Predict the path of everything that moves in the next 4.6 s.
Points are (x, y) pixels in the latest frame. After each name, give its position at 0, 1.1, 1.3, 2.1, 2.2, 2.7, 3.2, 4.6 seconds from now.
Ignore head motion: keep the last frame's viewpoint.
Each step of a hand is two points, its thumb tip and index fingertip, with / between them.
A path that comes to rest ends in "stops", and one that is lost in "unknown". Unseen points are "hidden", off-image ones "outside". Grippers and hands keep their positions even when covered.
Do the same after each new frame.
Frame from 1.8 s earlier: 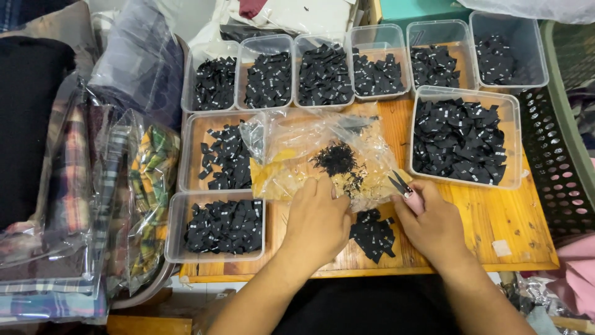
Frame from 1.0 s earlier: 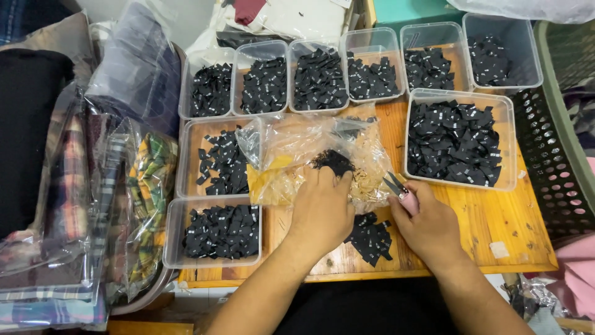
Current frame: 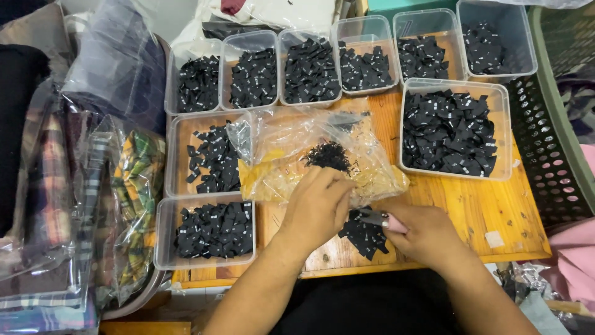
pink-handled thread snips: (387, 221) (398, 209) (398, 208) (390, 183) (389, 182) (385, 180) (384, 182) (360, 203)
small black fabric label: hidden hidden hidden (360, 194) (359, 195) (352, 192) (353, 188) (341, 187)
left hand: (348, 191)/(353, 189) (360, 223)/(372, 207) (363, 218)/(373, 204) (349, 194)/(356, 199) (348, 194)/(356, 198) (337, 188)/(351, 183) (348, 193)/(348, 186) (342, 191)/(341, 184)
right hand: (386, 225)/(381, 211) (379, 220)/(375, 214) (379, 218)/(374, 213) (373, 193)/(367, 196) (369, 195)/(365, 194) (362, 192)/(360, 189) (360, 190)/(358, 192) (361, 210)/(361, 209)

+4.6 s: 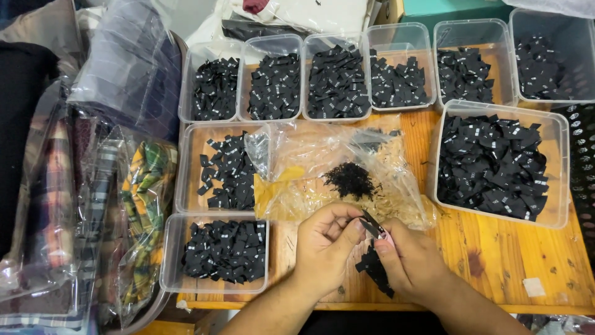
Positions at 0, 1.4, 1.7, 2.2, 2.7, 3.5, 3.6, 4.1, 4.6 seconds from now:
pink-handled thread snips: (379, 233) (378, 232) (377, 231) (376, 230) (376, 231) (383, 226) (383, 227) (403, 226) (403, 226)
small black fabric label: (361, 219) (361, 218) (360, 217) (358, 217) (357, 215) (361, 212) (361, 212) (372, 219) (372, 225)
right hand: (381, 243)/(379, 239) (380, 241)/(380, 241) (380, 241)/(384, 244) (377, 240)/(383, 242) (377, 239)/(385, 244) (386, 232)/(388, 247) (386, 234)/(387, 245) (387, 232)/(386, 209) (383, 231)/(382, 233)

